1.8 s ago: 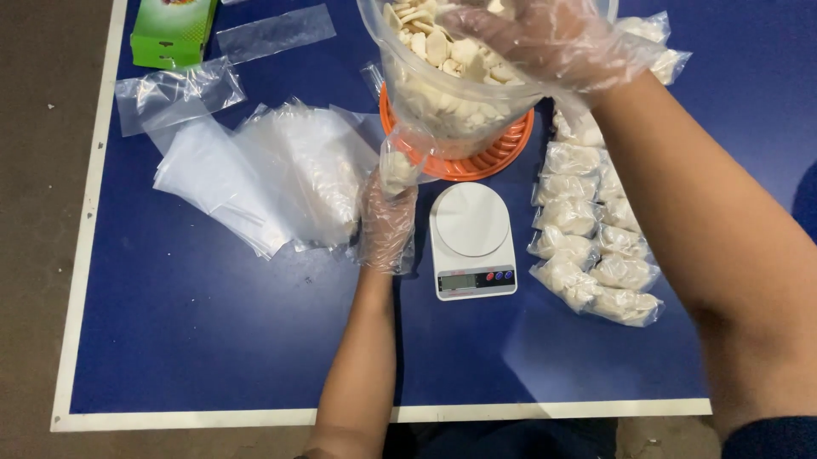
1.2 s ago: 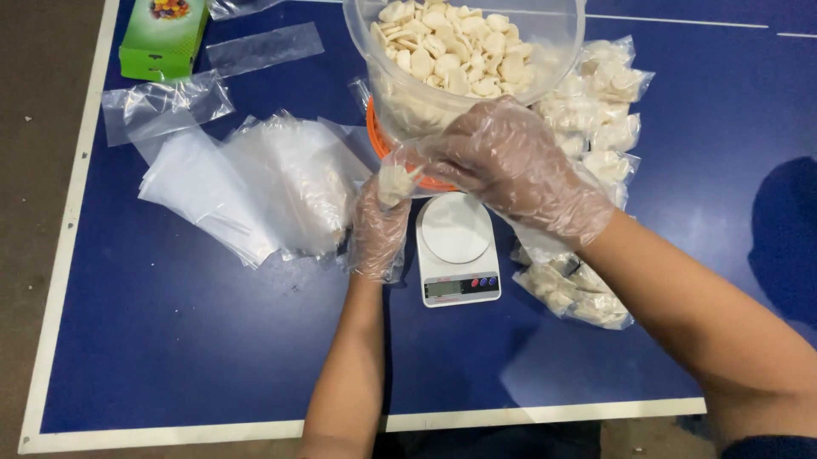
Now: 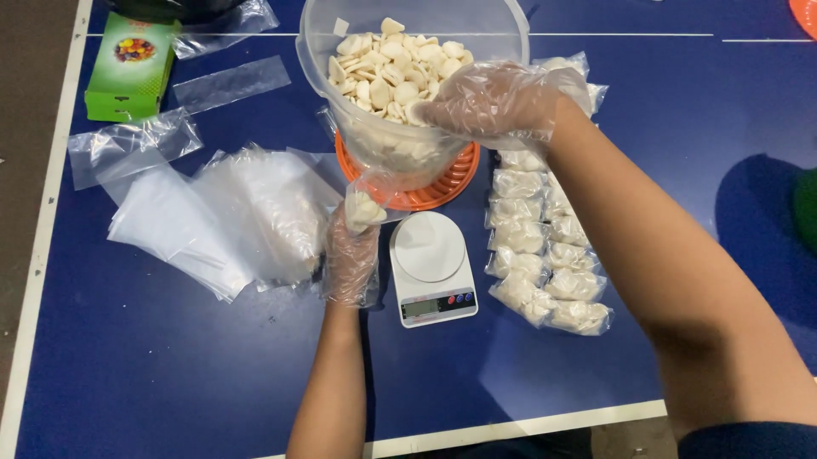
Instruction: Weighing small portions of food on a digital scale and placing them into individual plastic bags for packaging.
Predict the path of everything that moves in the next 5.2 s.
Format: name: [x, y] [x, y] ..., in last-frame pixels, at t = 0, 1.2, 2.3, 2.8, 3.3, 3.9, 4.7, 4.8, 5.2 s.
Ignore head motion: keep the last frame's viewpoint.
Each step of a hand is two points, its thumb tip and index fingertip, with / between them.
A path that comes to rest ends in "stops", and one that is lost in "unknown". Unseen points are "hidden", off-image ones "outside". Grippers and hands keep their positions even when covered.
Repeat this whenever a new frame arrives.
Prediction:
pinch of pale chips: hidden hidden [409, 55] [377, 196] hidden hidden hidden hidden hidden
right hand: [416, 111]/[470, 133] [420, 136]/[383, 81] [393, 68]/[392, 58] [383, 202]/[369, 185] [368, 172]/[384, 177] [405, 118]/[371, 85] [383, 93]/[367, 59] [383, 94]/[370, 69] [378, 74]/[372, 62]

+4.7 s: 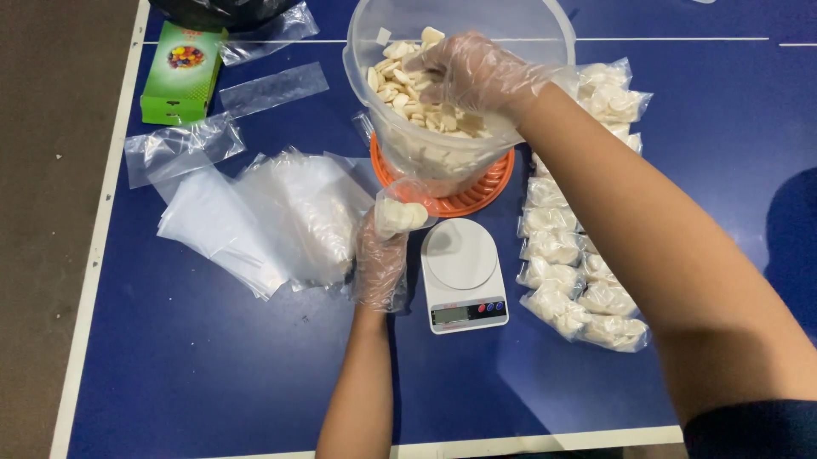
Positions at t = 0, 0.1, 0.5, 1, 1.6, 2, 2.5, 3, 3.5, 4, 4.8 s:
small clear plastic bag of pale chips: [401, 212] [401, 211] [402, 210] [400, 209] [398, 217] [424, 230] [554, 306] [572, 288] [585, 297] [639, 327] [652, 324]
left hand: [410, 219]/[392, 199] [409, 219]/[389, 200] [406, 218]/[387, 199] [406, 217]/[392, 197] [414, 217]/[391, 202] [414, 220]/[404, 204] [489, 290]/[484, 237] [593, 335]/[584, 285] [618, 355]/[598, 293] [681, 374]/[666, 343] [728, 361]/[726, 337]
right hand: [425, 100]/[410, 67] [425, 102]/[413, 77] [421, 82]/[415, 71] [435, 128]/[428, 120] [415, 253]/[409, 216] [449, 231]/[445, 224] [555, 279]/[545, 263] [693, 344]/[697, 244] [595, 334]/[610, 285] [618, 342]/[633, 301] [623, 307]/[628, 292]

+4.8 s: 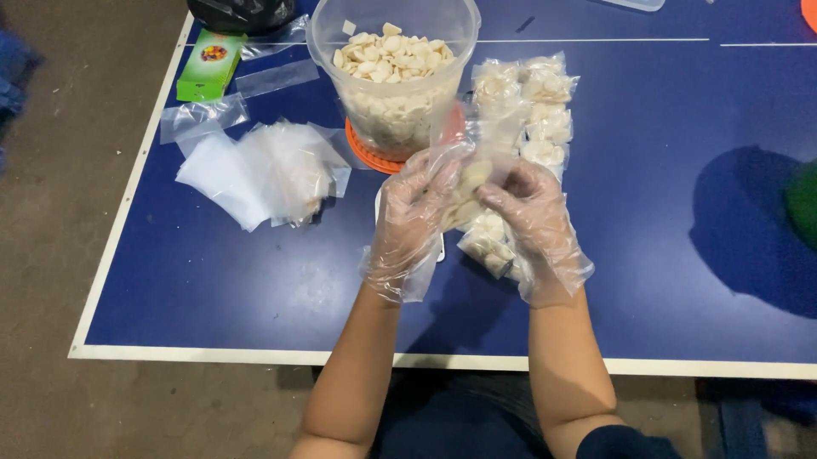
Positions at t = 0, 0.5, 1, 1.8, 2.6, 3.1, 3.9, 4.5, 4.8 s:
small clear plastic bag of pale chips: [470, 179] [467, 189] [478, 199] [473, 216] [464, 202] [468, 214] [456, 231] [443, 242] [448, 250]
left hand: [474, 165]/[476, 152] [447, 155]/[459, 137] [485, 211]/[471, 180] [471, 213]/[459, 200] [466, 206]/[460, 200] [449, 203]/[445, 204] [484, 254]/[470, 219] [432, 225]/[434, 224] [437, 226]/[438, 223]
right hand: [474, 188]/[484, 182] [451, 224]/[460, 188] [467, 226]/[474, 189] [470, 235]/[481, 219] [449, 224]/[464, 198] [451, 229]/[469, 191] [498, 186]/[498, 186] [448, 232]/[455, 232] [447, 236]/[458, 224]

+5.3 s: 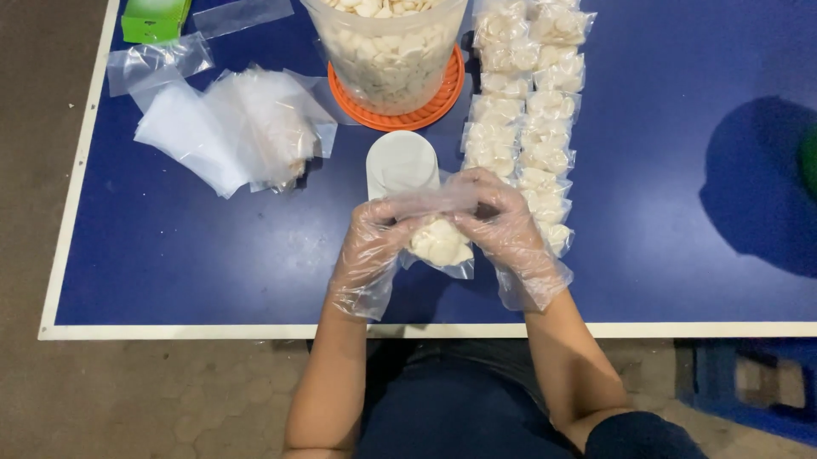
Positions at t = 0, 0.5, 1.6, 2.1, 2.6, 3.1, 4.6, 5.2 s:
small clear plastic bag of pale chips: [439, 235] [434, 229] [405, 162] [402, 158] [402, 158] [402, 158] [380, 192] [409, 198]
left hand: [438, 213]/[438, 207] [417, 217]/[411, 225] [393, 160]/[384, 146] [380, 145]/[367, 143] [331, 178]/[332, 203] [344, 161]/[340, 185] [375, 205]/[355, 203] [390, 216]/[396, 220]
right hand: [444, 215]/[449, 197] [457, 228]/[435, 205] [438, 231]/[437, 219] [412, 271]/[405, 263] [409, 265]/[421, 281] [409, 260]/[432, 285] [415, 244]/[420, 260] [431, 207]/[426, 148]

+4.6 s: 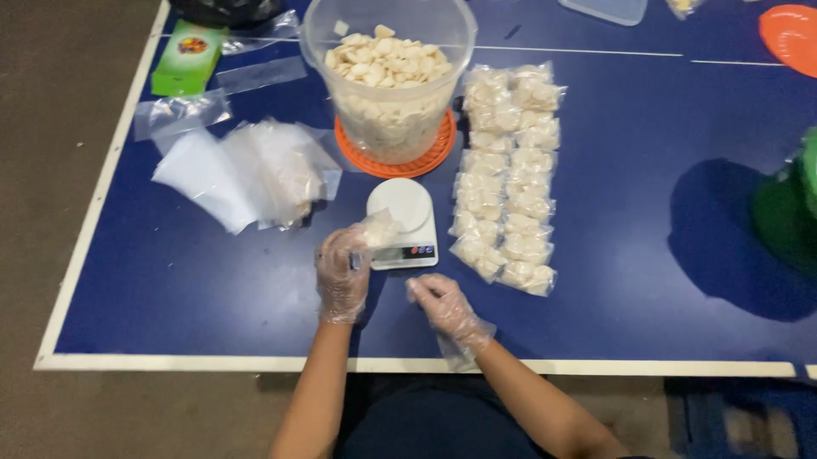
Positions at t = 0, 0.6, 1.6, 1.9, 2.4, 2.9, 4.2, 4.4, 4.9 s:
small clear plastic bag of pale chips: [377, 232] [403, 238] [439, 208] [452, 215] [460, 217] [454, 209] [453, 208] [455, 215] [433, 270]
left hand: [371, 244]/[354, 242] [386, 254]/[392, 257] [437, 184]/[438, 203] [444, 194]/[447, 199] [465, 218]/[461, 206] [444, 180]/[447, 183] [451, 180]/[446, 177] [443, 190]/[443, 189] [414, 253]/[417, 237]
right hand: [408, 281]/[412, 296] [423, 246]/[419, 194] [442, 194]/[453, 164] [467, 178]/[465, 191] [501, 157]/[494, 165] [444, 199]/[447, 194] [448, 206]/[452, 179] [462, 201]/[456, 191] [451, 252]/[438, 242]

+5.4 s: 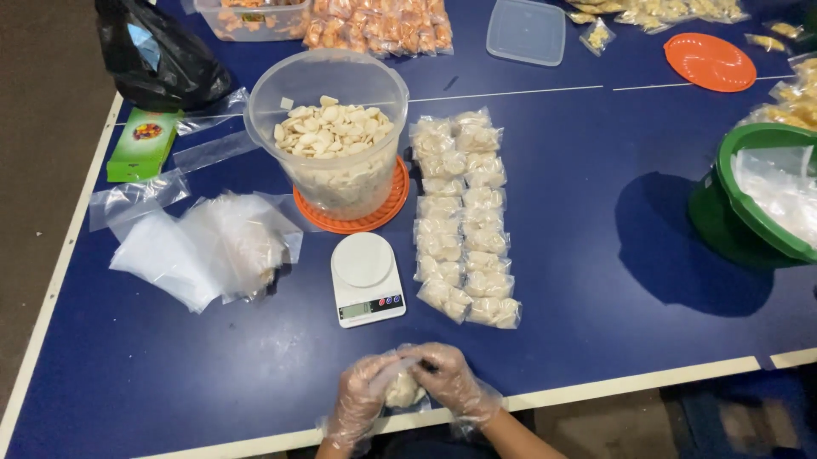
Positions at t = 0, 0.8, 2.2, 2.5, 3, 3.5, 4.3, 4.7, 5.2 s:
small clear plastic bag of pale chips: [401, 385] [403, 366] [400, 369] [405, 368] [410, 331] [377, 206] [370, 203] [381, 186] [365, 173]
left hand: [394, 368]/[398, 358] [391, 350]/[393, 336] [394, 351]/[386, 345] [396, 357]/[397, 344] [406, 312]/[406, 302] [357, 192]/[362, 185] [335, 183]/[325, 175] [381, 184]/[375, 176] [366, 175]/[355, 171]
right hand: [405, 365]/[400, 356] [408, 343]/[407, 332] [395, 358]/[400, 349] [400, 352]/[406, 343] [411, 317]/[411, 302] [386, 202]/[385, 186] [379, 214]/[384, 197] [395, 211]/[401, 170] [381, 185]/[388, 159]

